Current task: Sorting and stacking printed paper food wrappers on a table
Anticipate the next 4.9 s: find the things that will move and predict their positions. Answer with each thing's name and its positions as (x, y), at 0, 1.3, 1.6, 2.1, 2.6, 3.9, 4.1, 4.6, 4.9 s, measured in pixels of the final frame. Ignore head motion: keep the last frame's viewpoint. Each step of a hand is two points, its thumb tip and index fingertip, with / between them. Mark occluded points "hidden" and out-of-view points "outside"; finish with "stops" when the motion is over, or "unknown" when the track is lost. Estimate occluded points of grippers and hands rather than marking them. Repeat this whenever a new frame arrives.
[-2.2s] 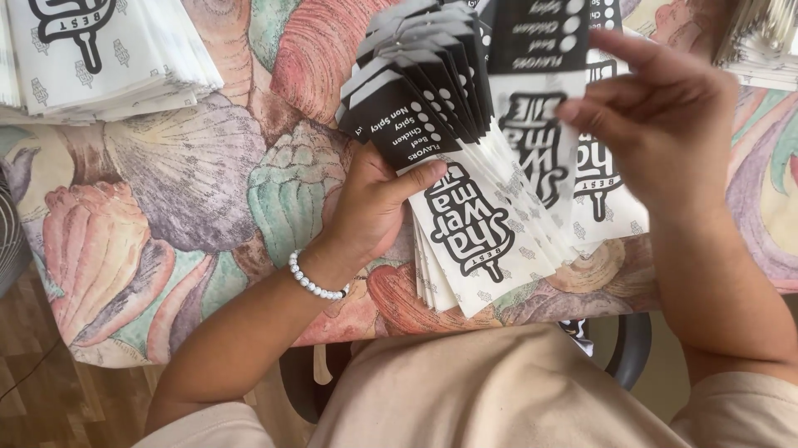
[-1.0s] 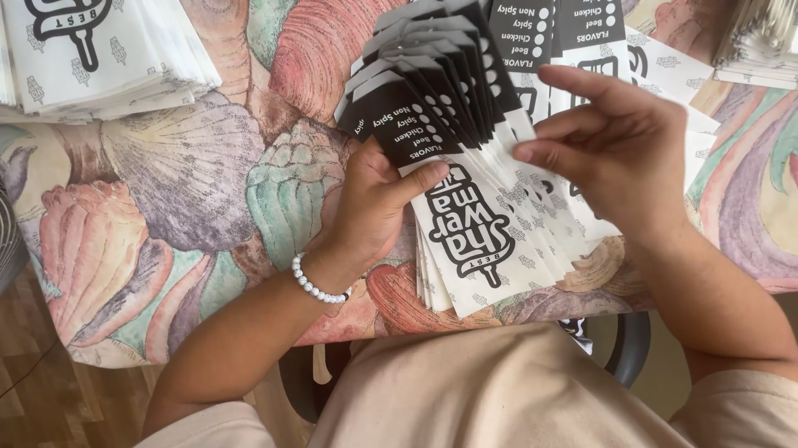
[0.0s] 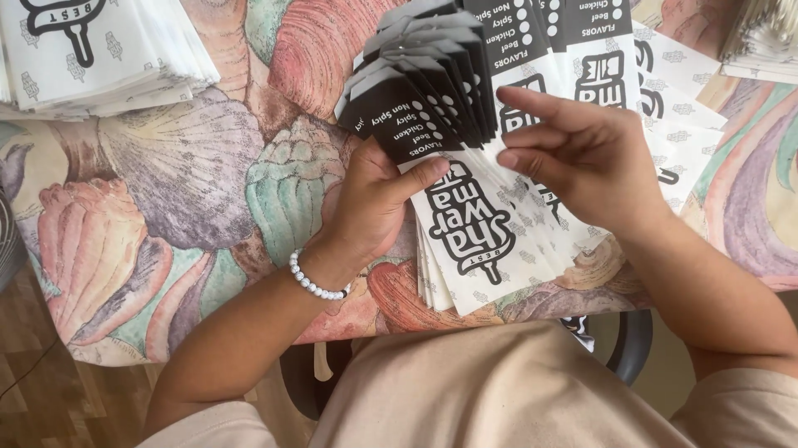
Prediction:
fanned stack of printed wrappers: (449, 169) (450, 174) (451, 171) (392, 235) (431, 163) (452, 173) (445, 172) (441, 171) (453, 176)
loose pile of printed wrappers: (567, 106) (567, 106) (567, 106) (536, 133) (539, 153) (566, 155) stops
single printed wrapper: hidden (552, 109) (550, 99) (552, 117) (517, 108) hidden hidden hidden hidden
left hand: (449, 164)/(439, 137) (450, 170)/(442, 141) (448, 170)/(440, 138) (367, 189)/(410, 183) (401, 150)/(403, 97) (440, 159)/(432, 125) (432, 156)/(434, 133) (436, 158)/(428, 127) (447, 163)/(439, 138)
right hand: (506, 164)/(509, 92) (570, 103)/(609, 44) (549, 126)/(561, 63) (526, 131)/outside (493, 134)/(551, 40) (535, 150)/(553, 82) (536, 115)/(623, 3) (547, 102)/(612, 8) (514, 156)/(536, 84)

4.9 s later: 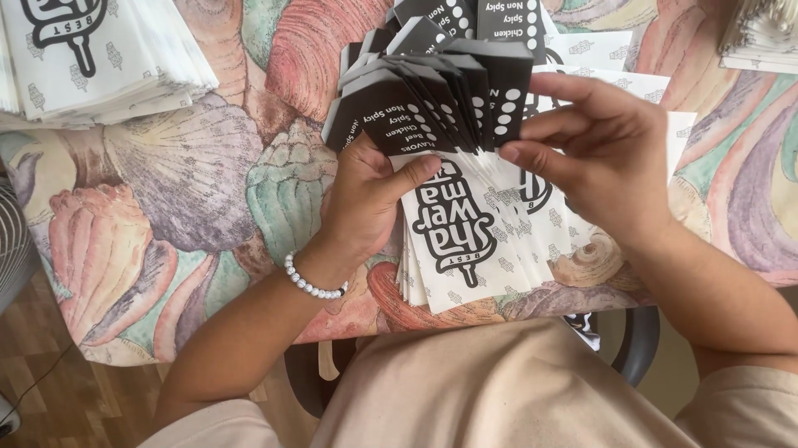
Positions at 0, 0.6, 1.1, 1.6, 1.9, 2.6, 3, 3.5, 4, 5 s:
left hand: (440, 161)/(432, 138) (436, 160)/(425, 128) (434, 158)/(422, 132) (435, 159)/(427, 136) (437, 159)/(424, 126) (416, 155)/(404, 110) (430, 162)/(416, 130) (431, 161)/(420, 126) (431, 159)/(424, 128) (436, 161)/(426, 130)
right hand: (507, 153)/(526, 81) (522, 152)/(564, 39) (495, 167)/(514, 70) (507, 151)/(566, 32) (518, 145)/(556, 46) (622, 35)/(646, 27) (550, 105)/outside (554, 120)/(592, 36) (541, 107)/(578, 33) (515, 157)/(549, 61)

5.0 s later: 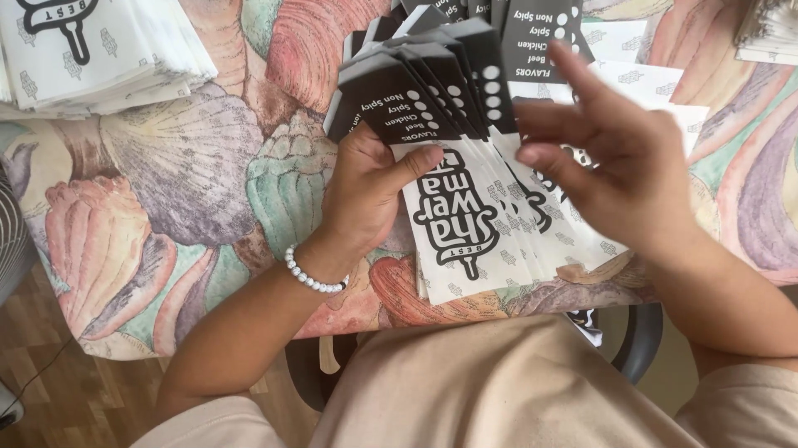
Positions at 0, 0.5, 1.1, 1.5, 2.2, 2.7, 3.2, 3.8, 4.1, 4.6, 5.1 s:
fanned stack of printed wrappers: (446, 164) (443, 174) (440, 179) (448, 173) (443, 169) (442, 164) (442, 166) (454, 176) (450, 180) stops
single printed wrapper: hidden hidden hidden hidden (521, 120) (522, 86) hidden hidden hidden hidden hidden
left hand: (441, 156)/(431, 124) (438, 154)/(431, 123) (438, 157)/(425, 118) (441, 155)/(432, 126) (441, 152)/(438, 129) (439, 150)/(429, 123) (440, 149)/(435, 125) (454, 162)/(455, 141) stops
right hand: (523, 152)/(560, 52) (537, 94)/outside (523, 128)/(568, 21) (528, 142)/(546, 90) (528, 135)/(556, 72) (508, 150)/(526, 78) (538, 114)/outside (516, 138)/(514, 119) (523, 134)/(541, 118) (524, 135)/(550, 57) (511, 152)/(542, 61)

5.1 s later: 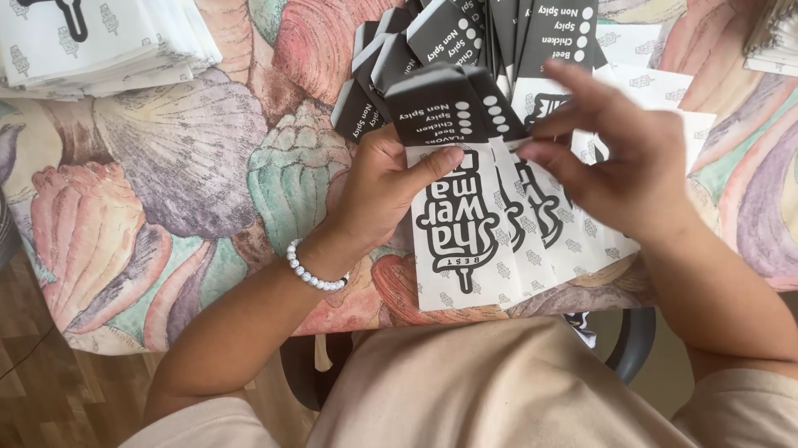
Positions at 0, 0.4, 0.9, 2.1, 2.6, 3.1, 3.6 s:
fanned stack of printed wrappers: (459, 180) (461, 168) (494, 180) hidden hidden hidden hidden
loose pile of printed wrappers: (536, 124) (536, 124) (536, 124) (553, 175) (543, 177) (524, 218) (497, 258)
left hand: (461, 154)/(465, 134) (458, 150)/(456, 124) (516, 150)/(456, 74) (429, 192)/(582, 65) (426, 190)/(581, 42) (400, 240)/(529, 119) (387, 284)/(503, 151)
right hand: (525, 152)/(564, 61) (525, 145)/(579, 40) (598, 66)/outside (522, 230)/(538, 150) (609, 77)/(597, 26) (591, 142)/(593, 134) (537, 189)/(546, 108)

